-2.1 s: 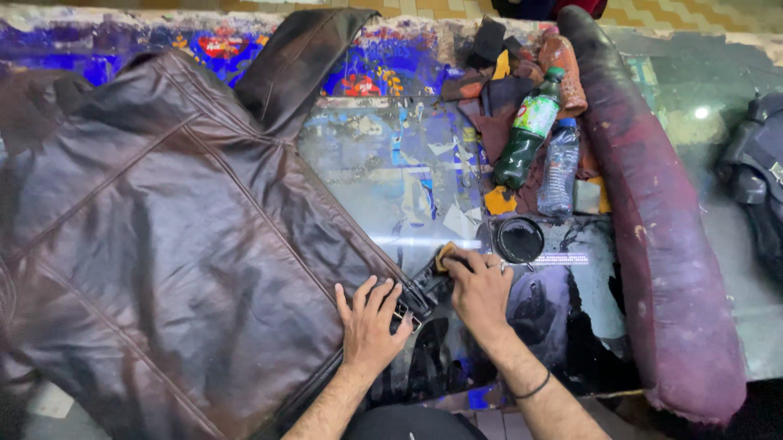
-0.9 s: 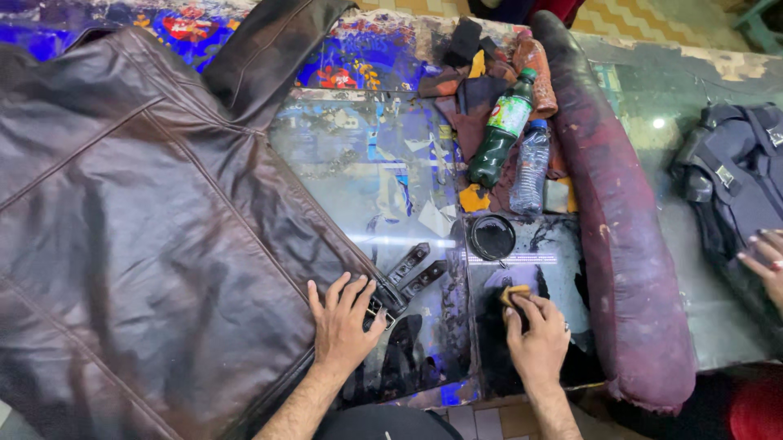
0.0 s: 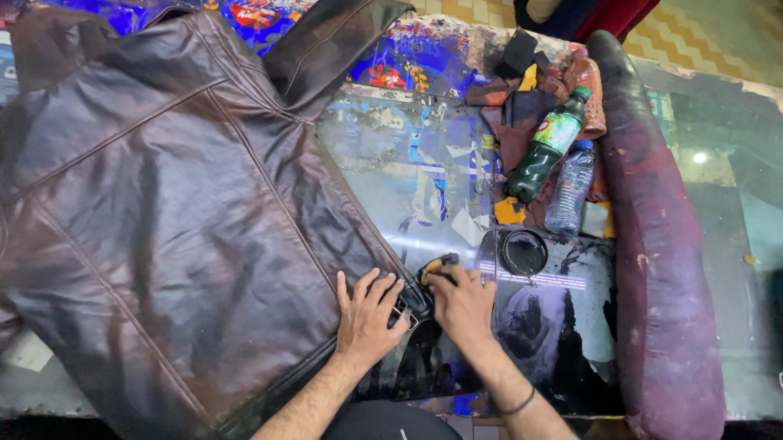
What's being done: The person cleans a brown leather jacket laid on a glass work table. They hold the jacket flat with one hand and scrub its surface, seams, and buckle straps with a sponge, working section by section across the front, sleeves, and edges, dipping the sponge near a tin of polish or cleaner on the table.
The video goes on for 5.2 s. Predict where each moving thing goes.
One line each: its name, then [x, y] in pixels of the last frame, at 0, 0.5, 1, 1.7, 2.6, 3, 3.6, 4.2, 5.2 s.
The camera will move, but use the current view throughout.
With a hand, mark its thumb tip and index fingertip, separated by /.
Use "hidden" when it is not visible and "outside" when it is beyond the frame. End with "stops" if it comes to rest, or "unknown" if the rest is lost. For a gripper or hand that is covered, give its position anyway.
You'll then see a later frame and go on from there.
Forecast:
black-stained yellow sponge: [433, 271] [449, 261] [458, 254] [472, 278] [437, 288] [416, 273] [466, 285] [447, 261] [477, 251]
left hand: [406, 315]/[399, 283] [406, 317]/[398, 283] [406, 315]/[398, 284] [406, 317]/[398, 285] [406, 317]/[396, 287] [403, 316]/[389, 298] stops
right hand: [441, 285]/[437, 274] [442, 282]/[438, 270] [459, 270]/[456, 262] [464, 304]/[457, 288] [451, 302]/[445, 288] [433, 285]/[419, 275] [461, 308]/[455, 295] [456, 280]/[444, 265] [480, 265]/[479, 251]

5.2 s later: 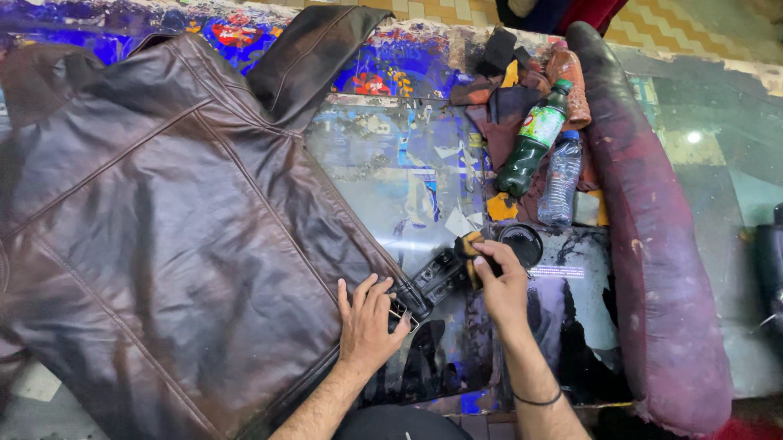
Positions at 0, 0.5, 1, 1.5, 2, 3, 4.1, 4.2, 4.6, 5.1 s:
brown leather jacket: [180, 230] [180, 230] [180, 230] [180, 230] [180, 230] [238, 230] [221, 237] [225, 234] [245, 255] [273, 284]
black-stained yellow sponge: [472, 248] [447, 248] [452, 274] [495, 284] [529, 319] stops
left hand: [406, 317]/[391, 300] [406, 317]/[391, 301] [406, 318]/[392, 299] [377, 321]/[364, 297] [183, 392]/[150, 381] [333, 360]/[344, 364] [23, 266]/[12, 273] [42, 268]/[24, 280] [90, 326]/[95, 316] [53, 311]/[91, 304]
right hand: [476, 261]/[474, 248] [455, 269]/[440, 258] [466, 292]/[458, 278] [495, 305]/[503, 287] [498, 341]/[530, 320] [420, 255]/[439, 223] [405, 373]/[436, 349] [402, 375]/[435, 349] [428, 395]/[466, 364] [456, 347]/[504, 334]

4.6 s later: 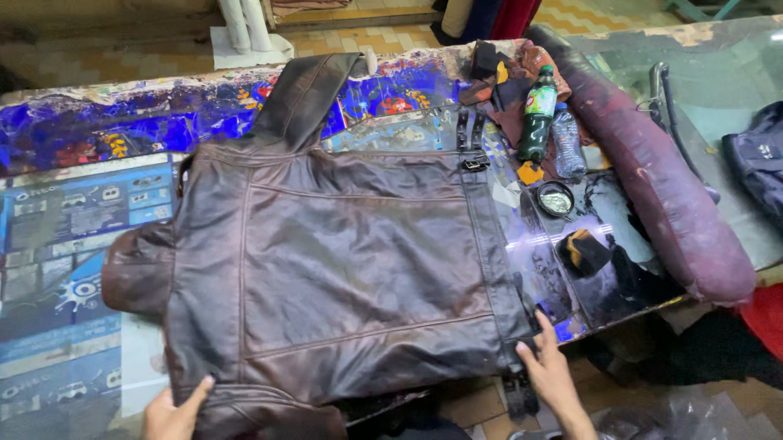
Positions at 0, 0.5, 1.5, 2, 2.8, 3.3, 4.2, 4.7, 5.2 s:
brown leather jacket: [339, 265] [362, 287] [364, 334] [418, 292] [453, 248] [434, 225] [446, 236] [379, 246] [364, 223]
left hand: [220, 365]/[214, 360] [190, 356]/[212, 348] [207, 384]/[194, 369] [363, 229]/[364, 212] [353, 229]/[341, 213] [353, 217]/[338, 215] [421, 204]/[415, 194] [442, 202]/[434, 195] [424, 179]/[422, 171]
right hand: [519, 344]/[540, 310] [529, 295]/[561, 275] [555, 323]/[577, 305] [441, 257]/[451, 218] [446, 213]/[442, 177] [454, 214]/[442, 184] [439, 211]/[424, 185] [434, 192]/[432, 181] [383, 178]/[399, 179]

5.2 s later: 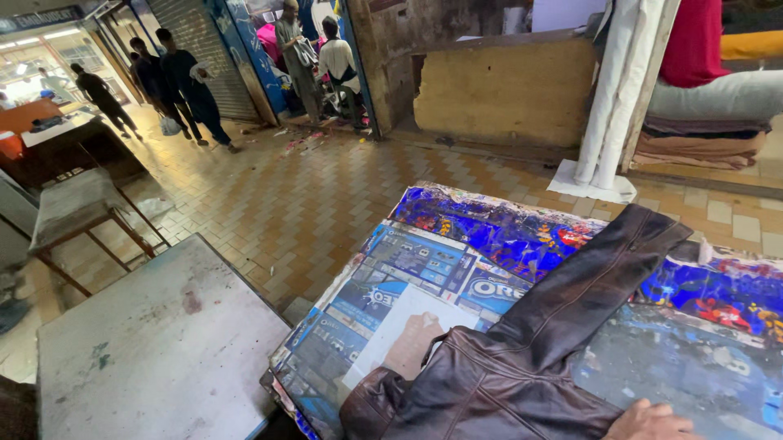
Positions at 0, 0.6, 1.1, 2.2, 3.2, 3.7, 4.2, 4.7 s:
brown leather jacket: [502, 403] [502, 403] [502, 403] outside outside outside stops
left hand: [728, 436]/[732, 423] outside/[738, 432] outside/[613, 417] [585, 401]/[576, 381] [585, 399]/[574, 380] [606, 410]/[616, 403] outside/[621, 417] outside/[621, 422]
right hand: [664, 388]/[692, 406] outside outside outside outside outside outside outside

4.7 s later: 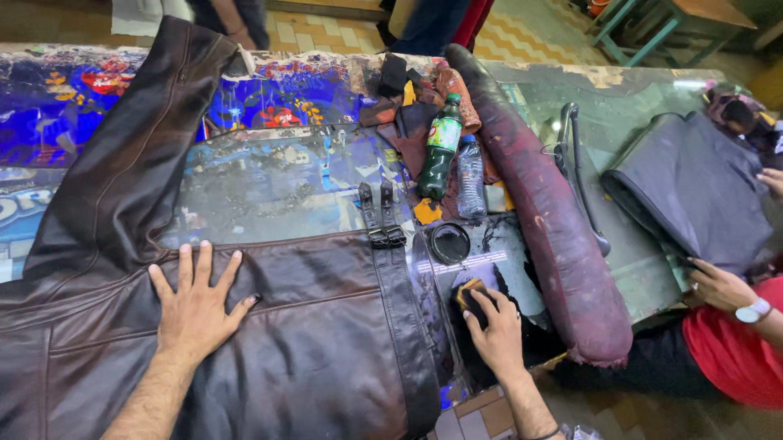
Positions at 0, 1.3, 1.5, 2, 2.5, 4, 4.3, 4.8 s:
black-stained yellow sponge: [473, 298] [484, 297] [501, 287] [485, 305] [435, 289] [386, 257] [379, 257] [368, 244]
left hand: [253, 301]/[237, 253] [254, 295]/[236, 249] [254, 294]/[237, 249] [262, 288]/[245, 250] [307, 300]/[294, 254] [300, 310]/[290, 260] [260, 319]/[257, 267] [254, 319]/[250, 268]
right hand: [469, 311]/[477, 287] [482, 306]/[482, 291] [488, 304]/[489, 285] [485, 318]/[483, 303] [432, 302]/[438, 284] [380, 273]/[382, 264] [374, 275]/[371, 267] [383, 254]/[369, 246]

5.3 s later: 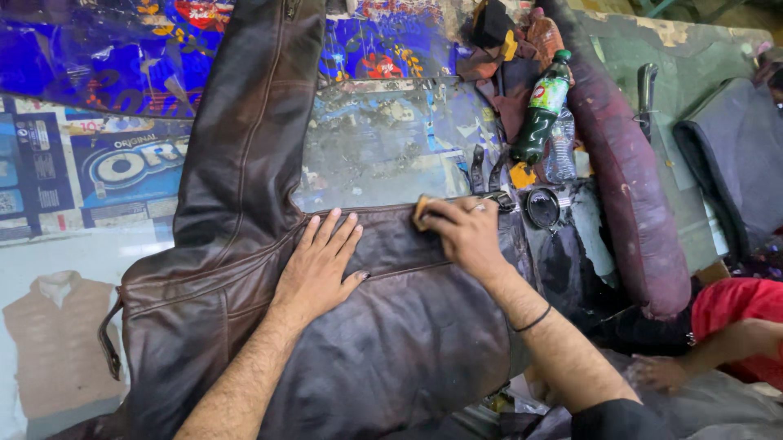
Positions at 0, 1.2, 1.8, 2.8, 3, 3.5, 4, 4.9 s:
black-stained yellow sponge: [427, 213] [419, 229] [476, 200] [480, 197] [484, 215] [481, 209] [489, 209] [505, 170]
left hand: [365, 276]/[358, 227] [370, 275]/[362, 226] [366, 274]/[358, 227] [403, 274]/[377, 217] [403, 273]/[377, 216] stops
right hand: [452, 223]/[436, 216] [433, 238]/[430, 230] [475, 212]/[472, 202] [480, 213]/[475, 204] [485, 231]/[477, 222] [487, 226]/[474, 210] [494, 228]/[484, 214] [508, 194]/[492, 185]

